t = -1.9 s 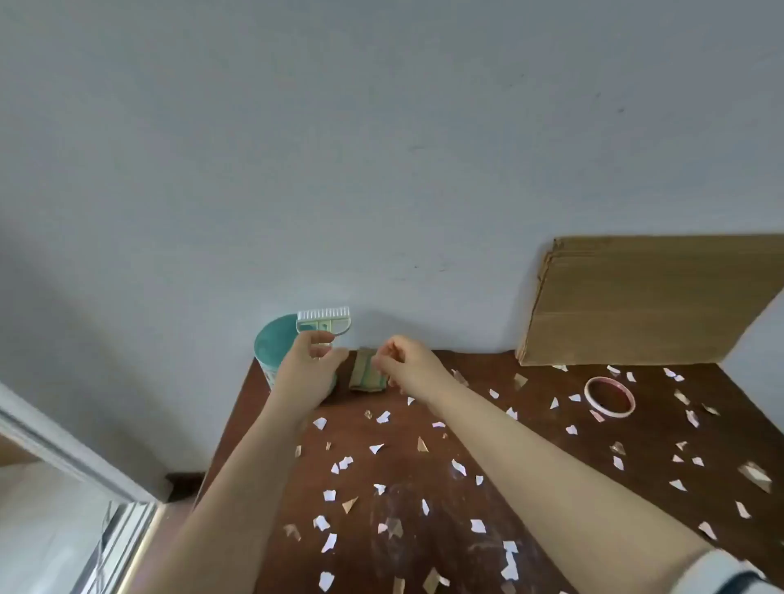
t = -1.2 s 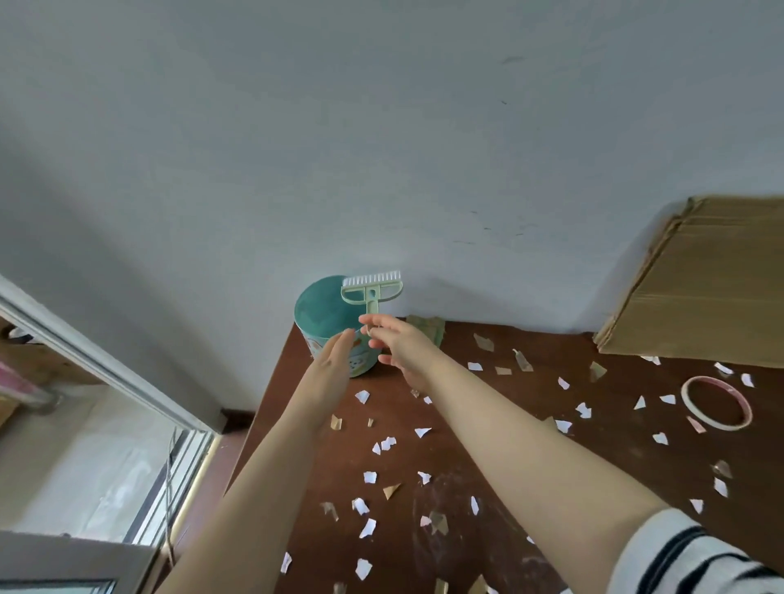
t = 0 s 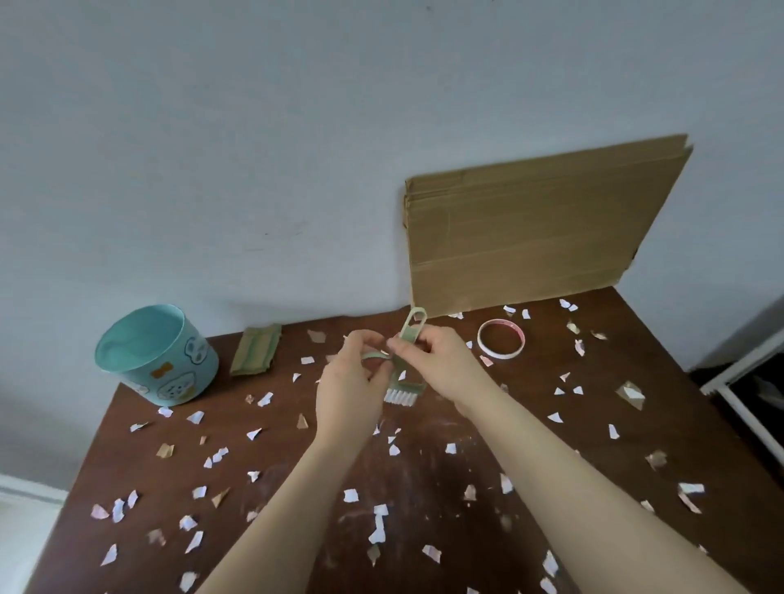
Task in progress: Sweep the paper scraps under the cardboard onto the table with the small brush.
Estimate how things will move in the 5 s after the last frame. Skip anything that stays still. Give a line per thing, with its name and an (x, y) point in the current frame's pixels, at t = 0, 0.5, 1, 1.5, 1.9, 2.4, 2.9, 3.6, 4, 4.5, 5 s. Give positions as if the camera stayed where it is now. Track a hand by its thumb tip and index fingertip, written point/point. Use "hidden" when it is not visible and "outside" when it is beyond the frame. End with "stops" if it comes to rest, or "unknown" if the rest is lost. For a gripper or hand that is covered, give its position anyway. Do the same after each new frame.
small light green brush: (399, 365) (519, 301) (544, 302) (548, 290) (504, 288) (486, 287) (489, 290) (489, 297) (453, 288) (459, 317) (428, 312)
thin white and pink tape roll: (501, 338) (501, 338) (502, 336) (488, 309) (433, 327) (401, 297) (402, 293) (387, 295) (373, 296) (375, 304) (362, 297)
flattened brown cardboard: (534, 230) (534, 230) (534, 230) (534, 230) (534, 230) (521, 229) (519, 223) (505, 182) (485, 181) (486, 188) (480, 188)
white and brown paper scraps: (533, 374) (533, 374) (533, 374) (533, 374) (533, 374) (533, 374) (533, 374) (533, 374) (533, 374) (470, 351) (450, 362)
left hand: (387, 360)/(384, 343) (503, 351)/(498, 345) (523, 353)/(513, 342) (499, 311)/(498, 313) (416, 299)/(428, 304) (441, 288)/(418, 279) (434, 280)/(420, 284) (414, 254)/(401, 255) (399, 257)/(388, 255) (402, 264)/(390, 264) (389, 258)/(380, 253)
right hand: (386, 336)/(385, 347) (527, 289)/(530, 310) (552, 298)/(547, 299) (557, 287)/(553, 287) (511, 285)/(508, 287) (492, 282)/(489, 285) (495, 285)/(492, 286) (496, 294)/(492, 295) (456, 284)/(455, 286) (462, 302)/(467, 316) (431, 308)/(429, 308)

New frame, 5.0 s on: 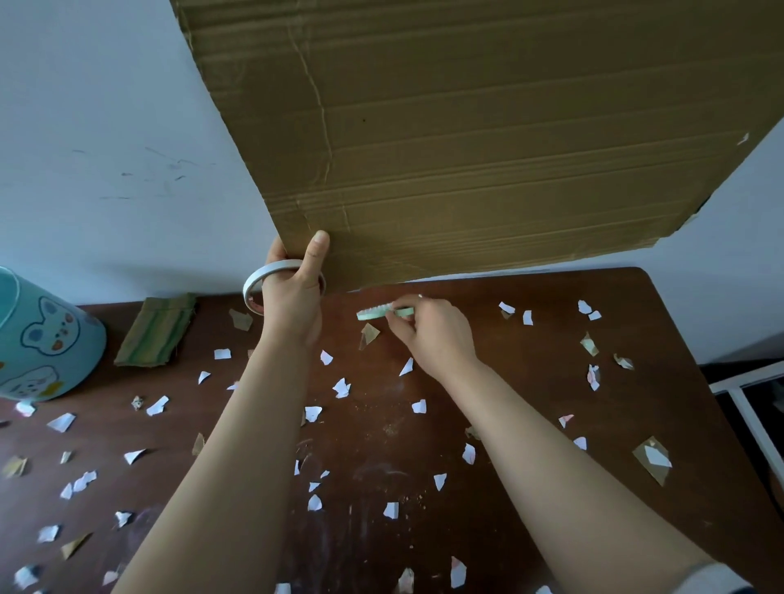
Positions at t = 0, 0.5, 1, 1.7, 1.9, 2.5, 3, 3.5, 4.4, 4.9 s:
small light green brush: (386, 311) (385, 297) (387, 359) (426, 380) (460, 310) (509, 324) (513, 294) (562, 302) (612, 312) (614, 332)
thin white and pink tape roll: (283, 288) (284, 294) (289, 299) (309, 318) (307, 312) (358, 311) (369, 313) (391, 318) (425, 321) (425, 320)
flattened brown cardboard: (490, 122) (486, 128) (486, 132) (505, 154) (507, 140) (559, 148) (565, 149) (595, 154) (628, 160) (626, 173)
white and brown paper scraps: (413, 374) (408, 377) (400, 389) (414, 401) (436, 393) (435, 393) (452, 391) (465, 389) (514, 390) (491, 394)
left hand: (324, 234)/(313, 221) (321, 242)/(311, 229) (327, 246)/(318, 233) (346, 261)/(333, 252) (345, 252)/(333, 243) (385, 254)/(377, 255) (397, 254)/(388, 254) (418, 263)/(412, 258) (450, 265)/(443, 259) (455, 267)/(443, 260)
right hand: (389, 308)/(389, 305) (388, 295)/(390, 290) (392, 341)/(400, 355) (434, 368)/(439, 381) (465, 317)/(462, 311) (519, 321)/(522, 331) (519, 292)/(516, 289) (572, 305)/(566, 305) (628, 302)/(619, 315) (628, 318)/(632, 341)

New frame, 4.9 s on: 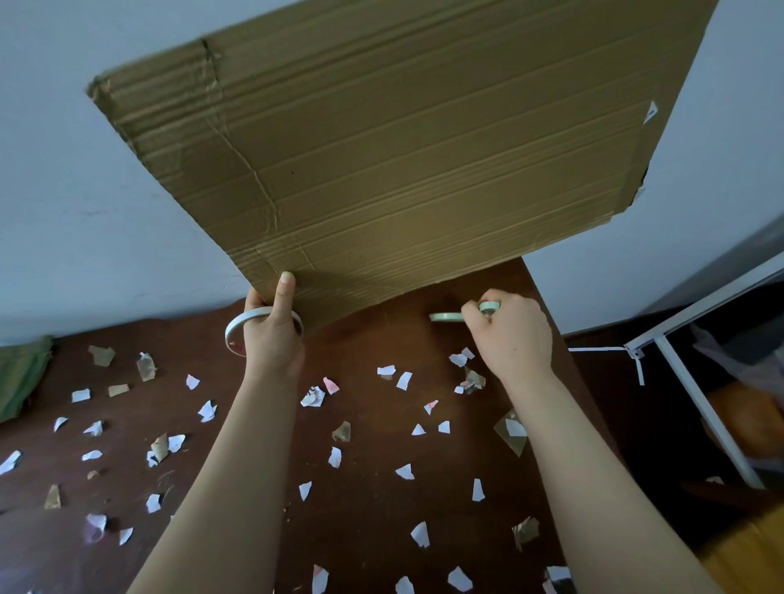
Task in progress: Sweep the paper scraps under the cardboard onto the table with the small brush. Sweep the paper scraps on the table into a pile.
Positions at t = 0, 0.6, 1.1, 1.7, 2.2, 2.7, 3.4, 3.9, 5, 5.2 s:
small light green brush: (461, 314) (388, 313) (374, 306) (343, 327) (394, 329) (456, 301) (442, 393) (432, 450) (402, 424) (437, 392)
thin white and pink tape roll: (262, 332) (214, 328) (208, 321) (178, 355) (294, 325) (325, 328) (337, 348) stops
flattened brown cardboard: (423, 157) (376, 175) (363, 179) (377, 191) stops
white and brown paper scraps: (394, 383) (394, 383) (394, 383) (394, 383) (394, 383) (394, 383) (406, 395) (420, 508) (431, 579) outside
left hand: (287, 273)/(282, 266) (244, 275)/(242, 271) (236, 273)/(237, 272) (190, 296)/(195, 307) (326, 308)/(336, 336) (371, 324)/(357, 325) (394, 432)/(390, 427) (356, 528)/(351, 508) (390, 498)/(380, 478) (421, 463)/(426, 470)
right hand: (471, 299)/(477, 321) (397, 299)/(399, 316) (384, 293)/(385, 307) (345, 315)/(354, 326) (398, 313)/(405, 327) (457, 297)/(462, 289) (440, 400)/(450, 390) (440, 457)/(433, 441) (409, 425)/(402, 420) (458, 383)/(442, 376)

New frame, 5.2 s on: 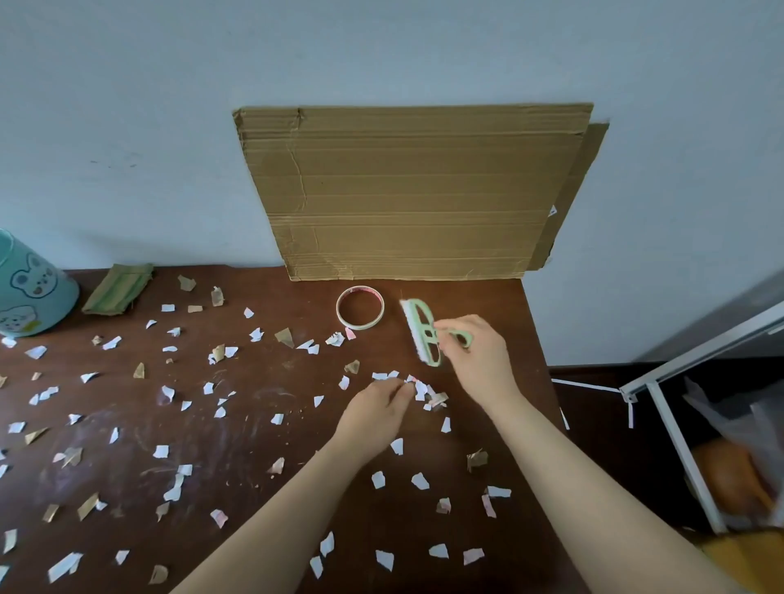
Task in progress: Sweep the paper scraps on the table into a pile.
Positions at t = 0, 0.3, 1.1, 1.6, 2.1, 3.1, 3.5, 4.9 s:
small light green brush: (428, 333) (426, 339) (483, 349) (480, 331) (467, 329) (438, 336) (456, 311) (438, 327)
white and brown paper scraps: (416, 389) (416, 389) (416, 389) (416, 389) (416, 389) (450, 376) (438, 379) (438, 385)
left hand: (408, 380)/(410, 393) (439, 354)/(458, 372) (452, 358)/(462, 379) (441, 356)/(453, 377) (438, 354)/(446, 369) (376, 336)/(384, 337) (387, 355)/(388, 360) (400, 377)/(403, 374)
right hand: (444, 328)/(433, 323) (453, 357)/(444, 348) (491, 381)/(486, 355) (492, 351)/(486, 341) (481, 344)/(476, 324) (457, 353)/(458, 329) (468, 319)/(469, 303) (440, 327)/(438, 322)

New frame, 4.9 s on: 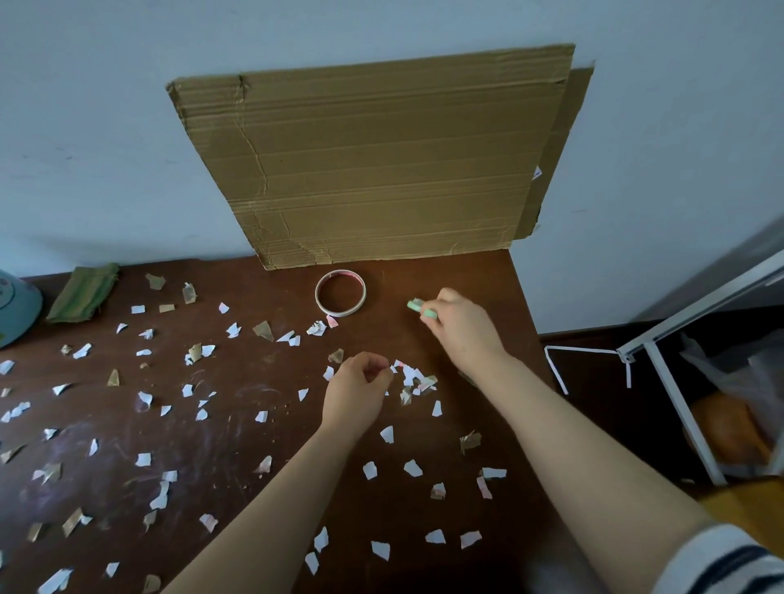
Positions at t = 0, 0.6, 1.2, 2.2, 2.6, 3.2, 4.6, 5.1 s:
small light green brush: (421, 309) (461, 308) (491, 310) (461, 365) (462, 374) (406, 364) (348, 347) (331, 373)
white and brown paper scraps: (412, 381) (415, 379) (420, 385) (429, 383) (418, 385) (396, 391) (369, 410) (356, 418)
left hand: (385, 364)/(388, 360) (408, 384)/(405, 375) (429, 383)/(422, 370) (439, 399)/(435, 383) (423, 411)/(416, 392) (380, 412)/(375, 396) (332, 403)/(330, 385) (329, 423)/(329, 403)
right hand: (423, 308)/(421, 303) (463, 305)/(460, 301) (494, 307)/(491, 301) (463, 363)/(458, 360) (462, 375)/(457, 361) (408, 364)/(404, 349) (347, 344)/(349, 342) (332, 369)/(333, 366)

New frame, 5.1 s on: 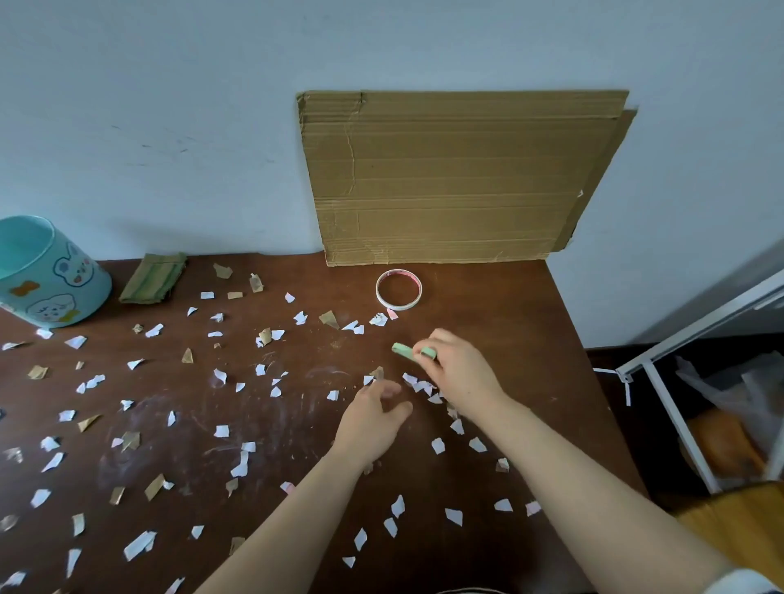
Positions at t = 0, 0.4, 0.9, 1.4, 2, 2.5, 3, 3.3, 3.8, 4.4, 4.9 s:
small light green brush: (412, 352) (438, 370) (505, 350) (488, 385) (501, 417) (513, 438) (563, 434) (510, 458) (499, 478) (532, 494) (546, 480)
white and brown paper scraps: (431, 394) (435, 399) (446, 420) (465, 430) (478, 432) (475, 432) (488, 449) (475, 448) (461, 448) (459, 443) (462, 466)
left hand: (407, 398)/(401, 383) (412, 415)/(406, 400) (428, 431)/(418, 409) (456, 431)/(443, 409) (489, 443)/(475, 422) (505, 453)/(491, 430) (512, 456)/(496, 432) (486, 469)/(472, 442) (475, 496)/(467, 470) (499, 508)/(492, 483) (440, 500)/(448, 474)
right hand: (415, 347)/(411, 346) (443, 373)/(438, 369) (510, 351)/(505, 346) (492, 388)/(486, 386) (508, 417)/(498, 410) (517, 443)/(506, 428) (560, 434)/(555, 426) (505, 459)/(506, 465) (494, 495)/(491, 484) (530, 500)/(530, 483) (537, 479)/(540, 482)

